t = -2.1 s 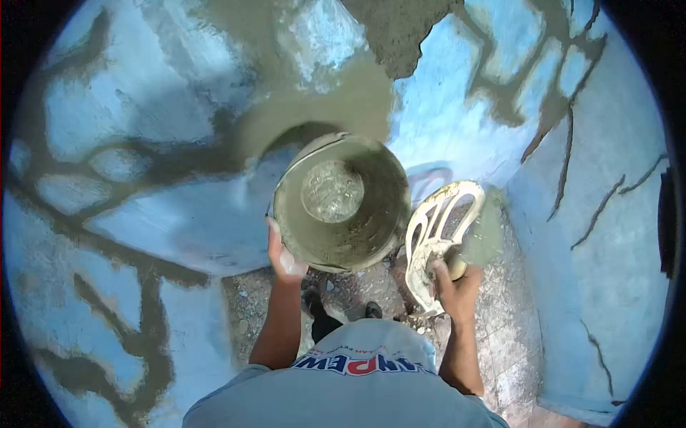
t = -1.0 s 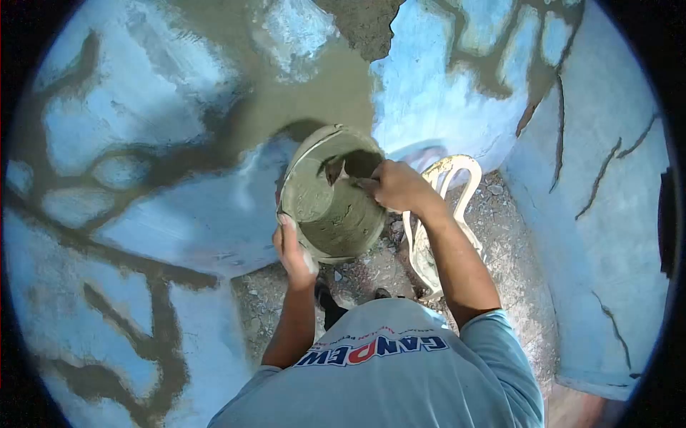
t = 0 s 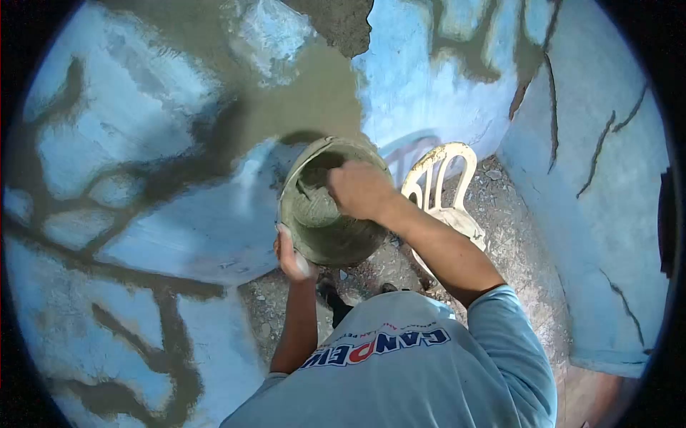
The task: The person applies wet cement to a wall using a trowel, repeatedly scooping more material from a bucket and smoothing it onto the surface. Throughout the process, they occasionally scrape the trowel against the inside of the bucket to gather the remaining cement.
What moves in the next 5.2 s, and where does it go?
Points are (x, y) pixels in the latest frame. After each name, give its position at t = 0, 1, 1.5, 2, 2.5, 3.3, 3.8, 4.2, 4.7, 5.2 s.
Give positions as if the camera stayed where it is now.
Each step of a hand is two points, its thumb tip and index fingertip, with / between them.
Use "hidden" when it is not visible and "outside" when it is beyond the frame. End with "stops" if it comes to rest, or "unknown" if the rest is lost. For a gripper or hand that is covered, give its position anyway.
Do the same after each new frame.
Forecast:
cement-coated bucket: (333, 202) (317, 193) (300, 180) (309, 184) (277, 227) (243, 245) (223, 247) stops
pointed hand trowel: (313, 193) (322, 204) (309, 194) (297, 206) (349, 192) (328, 134) (312, 148) (337, 128) (293, 146) (340, 126)
left hand: (277, 226)/(293, 208) (259, 228)/(274, 209) (268, 250)/(248, 237) (276, 251)/(252, 237) (239, 266)/(243, 246) (203, 271)/(210, 256) (183, 263)/(189, 254) stops
right hand: (341, 197)/(343, 187) (369, 201)/(362, 191) (352, 203)/(353, 192) (330, 214)/(325, 200) (361, 236)/(360, 226) (333, 158)/(328, 166) (311, 168)/(309, 178) (347, 144)/(337, 156) (305, 159)/(308, 169) (346, 139)/(342, 150)

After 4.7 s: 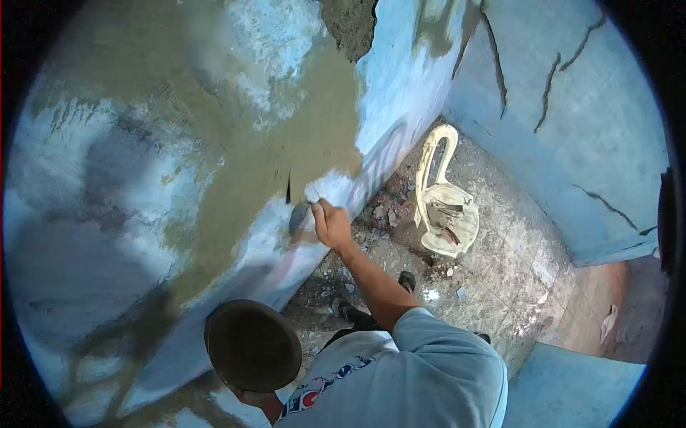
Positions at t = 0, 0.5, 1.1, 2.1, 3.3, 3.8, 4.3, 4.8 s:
cement-coated bucket: (253, 346) (253, 346) (254, 346) (284, 343) (279, 342) (283, 332) (287, 341) (288, 338)
pointed hand trowel: (292, 193) (333, 148) (346, 131) (278, 183) (269, 198) (297, 192) (274, 188) (297, 134)
left hand: (217, 385)/(216, 369) (221, 386)/(219, 369) (228, 386)/(227, 367) (271, 390)/(264, 370) (270, 389)/(262, 369) (270, 378)/(263, 359) (272, 388)/(266, 366) (272, 386)/(268, 364)
right hand: (316, 204)/(320, 214) (348, 162)/(344, 175) (367, 145)/(357, 167) (300, 199)/(303, 209) (298, 204)/(304, 197) (297, 198)/(302, 190) (301, 191)/(305, 192) (325, 153)/(327, 159)

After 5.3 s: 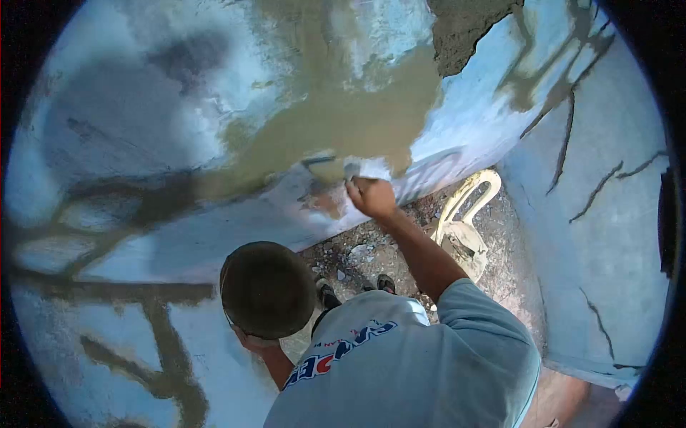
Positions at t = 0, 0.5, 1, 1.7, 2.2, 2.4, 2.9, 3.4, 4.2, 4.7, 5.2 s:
cement-coated bucket: (270, 284) (271, 287) (273, 285) (274, 287) (273, 289) (276, 288) (281, 293) (320, 272) (448, 229) (439, 232) (429, 234)
pointed hand trowel: (325, 162) (325, 176) (350, 159) (409, 73) (332, 170) (390, 96) (312, 173) (397, 203) (424, 215) (400, 220) (389, 217)
right hand: (347, 185)/(354, 184) (343, 193)/(352, 193) (347, 171)/(354, 169) (408, 99)/(409, 107) (346, 179)/(356, 179) (399, 114)/(405, 111) (326, 188)/(336, 184) (416, 223)/(418, 210) (453, 230)/(445, 213) (440, 226)/(427, 215) (428, 227)/(415, 213)

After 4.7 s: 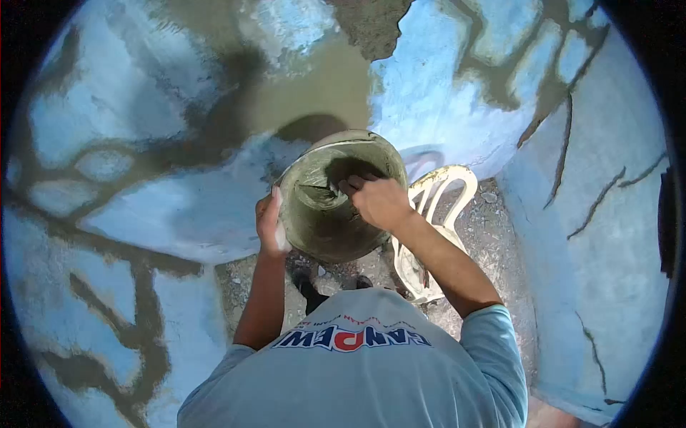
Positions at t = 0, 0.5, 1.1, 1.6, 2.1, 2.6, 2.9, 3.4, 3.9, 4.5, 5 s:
cement-coated bucket: (340, 196) (321, 192) (313, 189) (313, 191) (312, 192) (309, 190) (306, 189) (305, 189) (288, 184) (292, 186) (286, 185)
pointed hand trowel: (322, 190) (306, 185) (307, 198) (309, 216) (298, 187) (296, 192) (303, 202) (300, 212) (316, 173) (297, 195) (274, 208)
left hand: (273, 188)/(293, 184) (259, 190)/(277, 188) (248, 196)/(267, 191) (250, 198)/(267, 194) (247, 208)/(261, 194) (246, 205)/(260, 194) (241, 201)/(256, 213) (241, 211)/(257, 215) (244, 205)/(256, 195) (234, 229)/(242, 210) (227, 235)/(233, 223)
right hand: (363, 201)/(352, 189) (344, 197)/(334, 184) (340, 195)/(334, 189) (338, 207)/(324, 197) (334, 197)/(331, 192) (332, 191)/(324, 181) (334, 198)/(326, 188) (333, 207)/(328, 199) (359, 179)/(347, 162) (327, 197)/(328, 192) (314, 211)/(309, 196)

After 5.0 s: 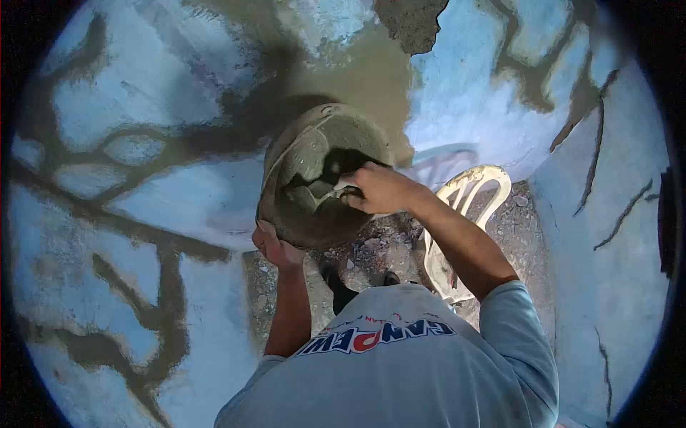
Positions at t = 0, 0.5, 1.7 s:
cement-coated bucket: (325, 175) (310, 185) (271, 218)
pointed hand trowel: (311, 198) (311, 194) (364, 101)
left hand: (262, 223)/(268, 211) (270, 228)/(268, 213) (230, 247)/(236, 234)
right hand: (352, 203)/(347, 188) (344, 222)/(340, 199) (391, 123)/(392, 114)

